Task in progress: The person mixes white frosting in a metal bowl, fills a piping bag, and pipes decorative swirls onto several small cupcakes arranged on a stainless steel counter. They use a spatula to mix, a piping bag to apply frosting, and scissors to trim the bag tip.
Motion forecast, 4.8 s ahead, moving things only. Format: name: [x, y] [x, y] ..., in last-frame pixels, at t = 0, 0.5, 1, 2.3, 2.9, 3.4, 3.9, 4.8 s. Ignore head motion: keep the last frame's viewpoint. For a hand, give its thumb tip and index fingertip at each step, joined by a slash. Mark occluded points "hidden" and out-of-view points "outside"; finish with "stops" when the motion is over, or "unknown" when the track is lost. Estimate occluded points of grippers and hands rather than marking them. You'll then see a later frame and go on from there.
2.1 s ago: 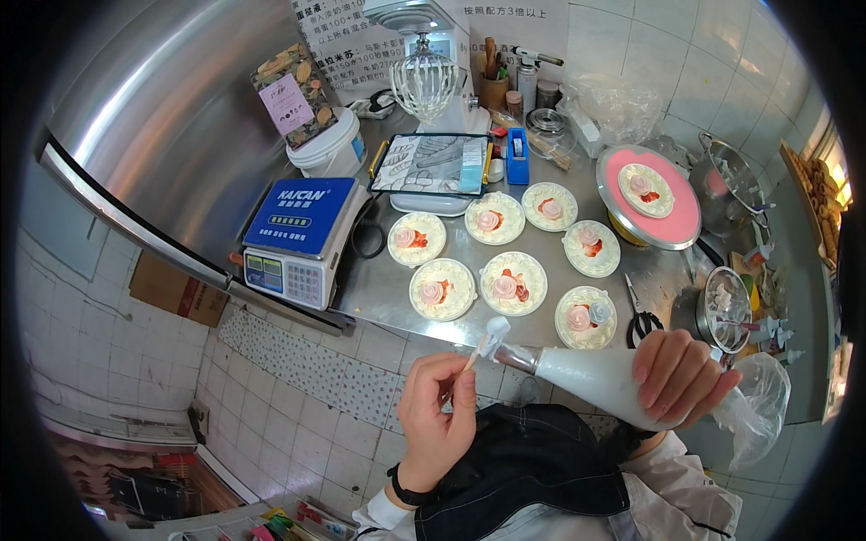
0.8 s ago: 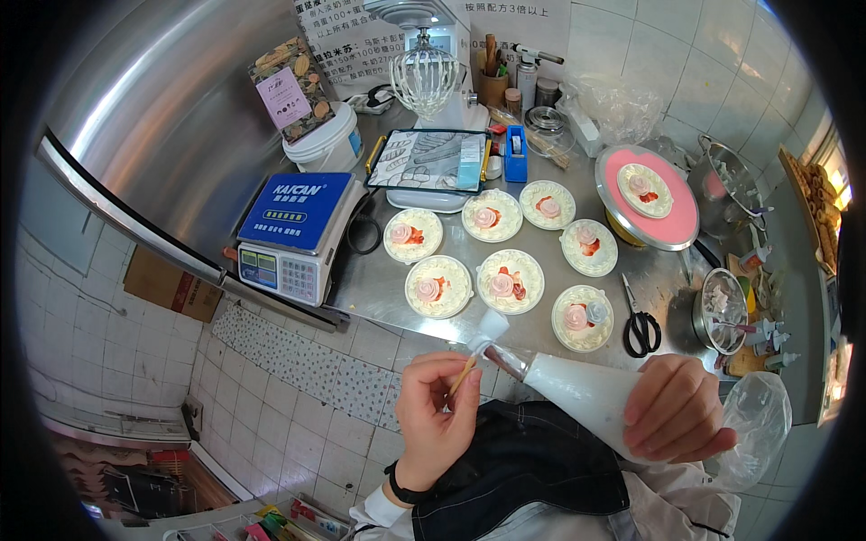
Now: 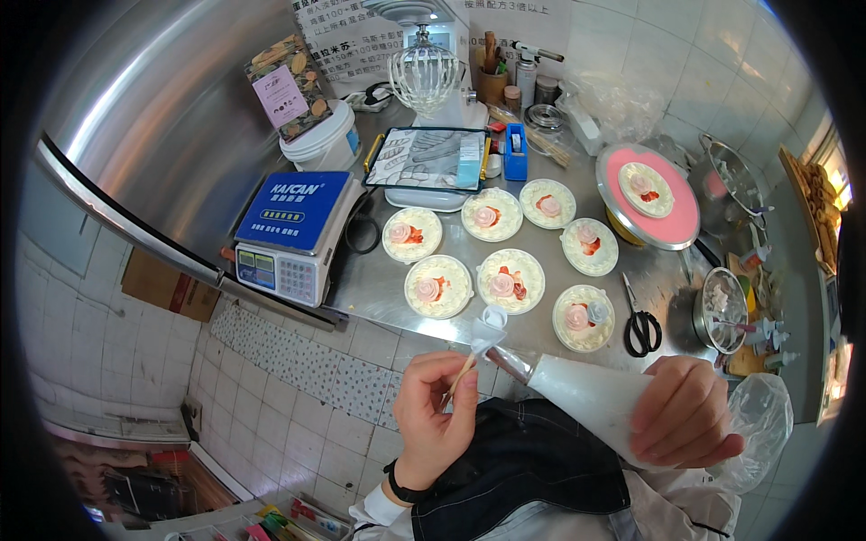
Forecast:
piping bag with metal tip: [606, 402] [614, 397] [625, 390] [601, 393] [607, 390] [611, 395] [604, 403] [605, 403]
pale blue frosting rose on a stick: [487, 330] [485, 328] [482, 329] [475, 320] stops
left hand: [471, 374]/[456, 364] [468, 374]/[458, 363] [463, 373]/[458, 362] [468, 364]/[443, 352] [464, 368]/[443, 354] [464, 370]/[445, 357] [463, 369]/[448, 357] [461, 367]/[453, 354]
right hand: [751, 437]/[658, 456] [753, 428]/[663, 447] [763, 426]/[676, 446] [745, 432]/[653, 449] [747, 428]/[659, 443] [746, 441]/[665, 454] [743, 441]/[661, 459] [746, 442]/[663, 462]

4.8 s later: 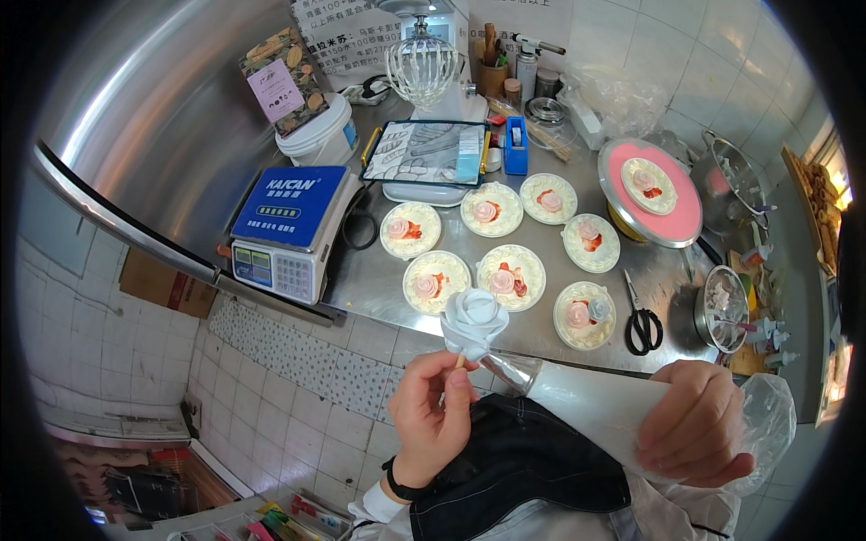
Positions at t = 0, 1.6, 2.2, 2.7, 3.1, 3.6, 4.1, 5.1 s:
piping bag with metal tip: [609, 411] [620, 402] [610, 421] [619, 409] [626, 400] [709, 355] [696, 383] [674, 320]
pale blue frosting rose on a stick: [474, 323] [472, 328] [473, 334] [468, 332] [470, 333] [477, 408] [468, 392] [514, 381]
left hand: [462, 371]/[453, 357] [464, 378]/[444, 363] [463, 382]/[448, 366] [457, 380]/[446, 363] [458, 380]/[453, 363] [489, 404]/[478, 386] [480, 399]/[479, 374] [501, 375]/[512, 363]
right hand: [749, 455]/[665, 471] [752, 445]/[667, 457] [746, 466]/[664, 480] [747, 458]/[667, 469] [752, 441]/[673, 451] [764, 346]/[739, 379] [715, 387]/[708, 393] [686, 337]/[670, 324]

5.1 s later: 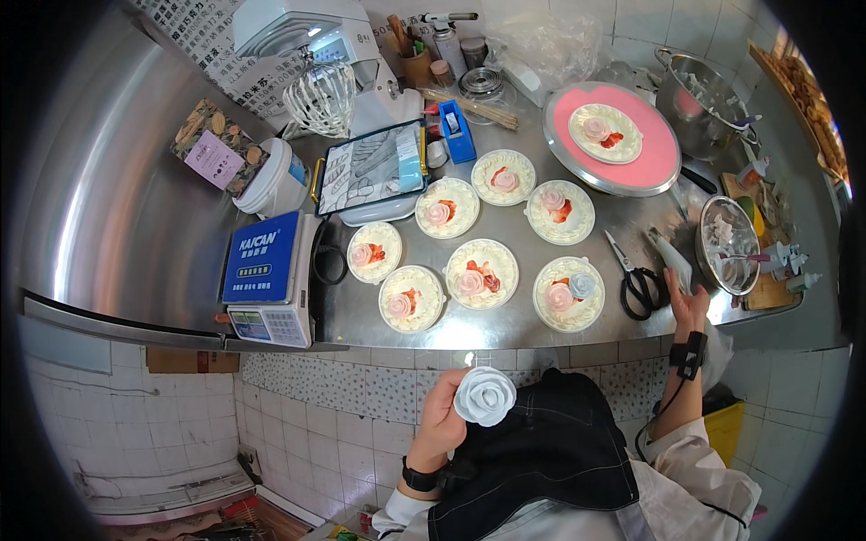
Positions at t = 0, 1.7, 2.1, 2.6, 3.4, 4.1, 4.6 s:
piping bag with metal tip: [678, 265] [673, 277] [671, 284] [687, 268] stops
pale blue frosting rose on a stick: [484, 396] [465, 404] [488, 394] [481, 387] [438, 385] [409, 411] [440, 361]
black-handled scissors: [635, 277] [635, 277] [635, 277] [635, 277] [660, 334] [588, 362] [630, 288]
left hand: [470, 393]/[478, 378] [467, 406]/[458, 396] [494, 396]/[479, 387] [484, 389]/[475, 378] [444, 390]/[449, 386] [420, 414]/[417, 402] [444, 376]/[437, 356]
right hand: [695, 281]/[675, 270] [686, 295]/[679, 298] [686, 298]/[681, 306] [678, 293]/[676, 290] [649, 342]/[661, 317] [587, 379]/[607, 354] [646, 293]/[658, 288]

